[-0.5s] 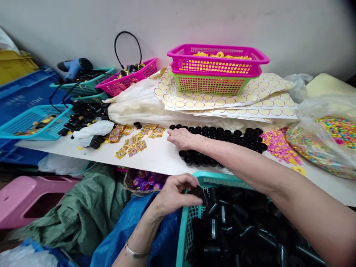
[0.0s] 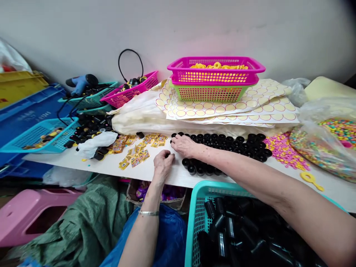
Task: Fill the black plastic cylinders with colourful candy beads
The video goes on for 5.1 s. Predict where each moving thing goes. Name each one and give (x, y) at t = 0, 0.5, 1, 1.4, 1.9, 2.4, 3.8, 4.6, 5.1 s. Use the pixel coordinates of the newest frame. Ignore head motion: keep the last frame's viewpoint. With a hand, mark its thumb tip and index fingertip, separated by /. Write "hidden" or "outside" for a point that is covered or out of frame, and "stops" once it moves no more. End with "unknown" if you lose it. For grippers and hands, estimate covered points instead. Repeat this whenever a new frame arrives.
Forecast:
black plastic cylinder: hidden hidden hidden hidden hidden (258, 237) (189, 146) hidden hidden
right hand: (178, 147)/(176, 147) (196, 175)/(188, 161) (194, 168)/(193, 168) (185, 170)/(191, 165) (224, 200)/(228, 198) (268, 258)/(249, 233) (189, 149)/(187, 147) (242, 229)/(231, 217) (252, 225)/(237, 220)

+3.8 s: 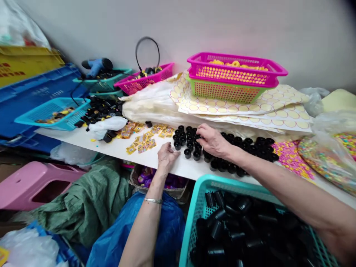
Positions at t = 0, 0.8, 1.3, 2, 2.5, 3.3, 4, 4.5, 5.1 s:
black plastic cylinder: hidden hidden (227, 216) (207, 198) (172, 158) (178, 149) hidden hidden hidden
black plastic cylinder: hidden hidden (240, 212) (221, 197) (190, 160) (190, 151) hidden hidden hidden
black plastic cylinder: hidden hidden hidden hidden hidden hidden (237, 210) (239, 185) (216, 166)
black plastic cylinder: hidden hidden hidden hidden hidden hidden (226, 199) (227, 202) (177, 162)
left hand: (179, 151)/(173, 143) (221, 239)/(223, 214) (232, 230)/(231, 216) (230, 211)/(219, 189) (179, 158)/(171, 148) (182, 152)/(176, 145) (218, 220)/(228, 214) (240, 215)/(233, 193) (185, 166)/(180, 158)
right hand: (198, 141)/(195, 139) (238, 222)/(228, 211) (250, 218)/(236, 213) (227, 208)/(216, 195) (192, 166)/(185, 157) (192, 155)/(193, 151) (245, 221)/(239, 215) (239, 190)/(233, 193) (216, 174)/(210, 166)

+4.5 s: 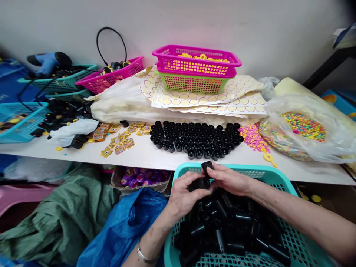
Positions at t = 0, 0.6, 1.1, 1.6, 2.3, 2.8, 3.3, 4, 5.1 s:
black plastic cylinder: (207, 168) (189, 156) (174, 154) (175, 153) (175, 153) (175, 153) hidden hidden hidden
black plastic cylinder: (198, 184) (153, 158) (158, 151) (160, 151) (160, 151) (160, 151) hidden hidden hidden
black plastic cylinder: hidden hidden hidden hidden (202, 173) (184, 154) (181, 150) hidden hidden
black plastic cylinder: hidden hidden hidden hidden hidden (168, 167) (169, 155) (166, 155) hidden
black plastic cylinder: hidden hidden hidden hidden hidden hidden hidden (203, 176) (173, 157)
left hand: (210, 193)/(205, 176) (162, 160)/(157, 153) (161, 156)/(160, 150) (173, 171)/(175, 170) (195, 192)/(198, 188) (175, 173)/(173, 162) (173, 159)/(168, 154) (195, 205)/(197, 203) (155, 142)/(156, 148)
right hand: (207, 172)/(204, 176) (190, 162)/(184, 156) (176, 160)/(178, 154) (186, 169)/(186, 170) (205, 180)/(197, 174) (185, 159)/(186, 156) (183, 155)/(184, 151) (203, 183)/(196, 176) (175, 157)/(174, 159)

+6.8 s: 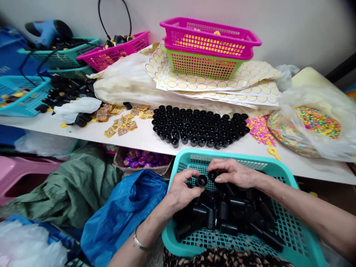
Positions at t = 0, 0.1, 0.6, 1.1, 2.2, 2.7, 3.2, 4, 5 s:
black plastic cylinder: (200, 181) (195, 177) (161, 147) (159, 143) hidden hidden hidden hidden hidden
black plastic cylinder: (214, 175) (214, 173) (183, 141) (183, 140) hidden hidden hidden hidden hidden
black plastic cylinder: hidden hidden hidden hidden hidden (182, 164) (155, 152) (152, 138) (151, 139)
black plastic cylinder: hidden hidden hidden hidden (205, 184) (199, 152) (186, 144) (184, 142) hidden
left hand: (202, 188)/(201, 177) (198, 184)/(195, 171) (166, 150)/(161, 143) (164, 147)/(160, 142) (195, 196)/(198, 194) (186, 167)/(186, 161) (162, 153)/(153, 145) (156, 142)/(148, 135) (196, 186)/(195, 175)
right hand: (216, 182)/(208, 176) (217, 178)/(208, 170) (183, 144)/(180, 141) (182, 145)/(179, 141) (210, 188)/(207, 187) (200, 158)/(193, 151) (185, 149)/(183, 144) (183, 149)/(186, 149) (204, 175)/(196, 163)

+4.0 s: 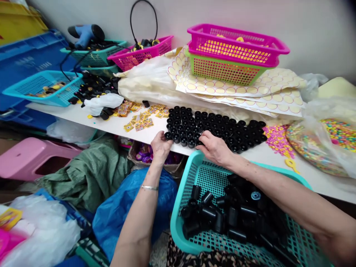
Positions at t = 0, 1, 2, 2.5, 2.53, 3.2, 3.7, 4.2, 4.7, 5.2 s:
black plastic cylinder: hidden (203, 178) (153, 123) (164, 117) (164, 118) hidden hidden hidden hidden hidden
black plastic cylinder: hidden (217, 166) (199, 142) hidden hidden hidden hidden hidden hidden hidden
black plastic cylinder: hidden hidden hidden hidden hidden hidden hidden (158, 117) (155, 116) (150, 120)
left hand: (172, 140)/(164, 132) (208, 186)/(208, 175) (159, 124)/(156, 120) (168, 113)/(168, 112) (168, 112)/(168, 111) (167, 109)/(165, 108) (164, 129)/(157, 123) (180, 122)/(168, 118) (156, 116)/(152, 112) (154, 121)/(152, 117)
right hand: (199, 149)/(200, 149) (219, 176)/(211, 163) (208, 158)/(207, 154) (232, 170)/(226, 163) (234, 169)/(229, 162) (217, 143)/(214, 132) (201, 149)/(189, 138) (200, 140)/(190, 131) (212, 130)/(209, 124) (229, 145)/(223, 142)

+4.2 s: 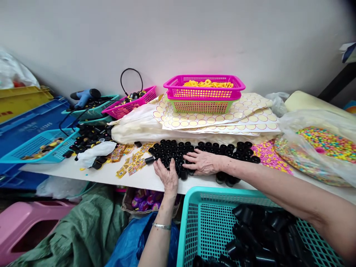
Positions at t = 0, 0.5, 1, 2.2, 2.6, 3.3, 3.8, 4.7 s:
black plastic cylinder: hidden hidden hidden (240, 229) (240, 229) (237, 214) (209, 179) (195, 180)
left hand: (172, 160)/(160, 158) (149, 158)/(145, 154) (148, 163)/(146, 158) (190, 189)/(186, 194) outside/(239, 243) (225, 242)/(228, 225) (227, 241)/(224, 235) (186, 184)/(179, 178)
right hand: (195, 175)/(184, 167) (202, 165)/(199, 158) (223, 179)/(217, 176) (247, 236)/(239, 228) (247, 236)/(241, 233) (246, 226)/(231, 207) (212, 183)/(203, 180) (233, 224)/(229, 221)

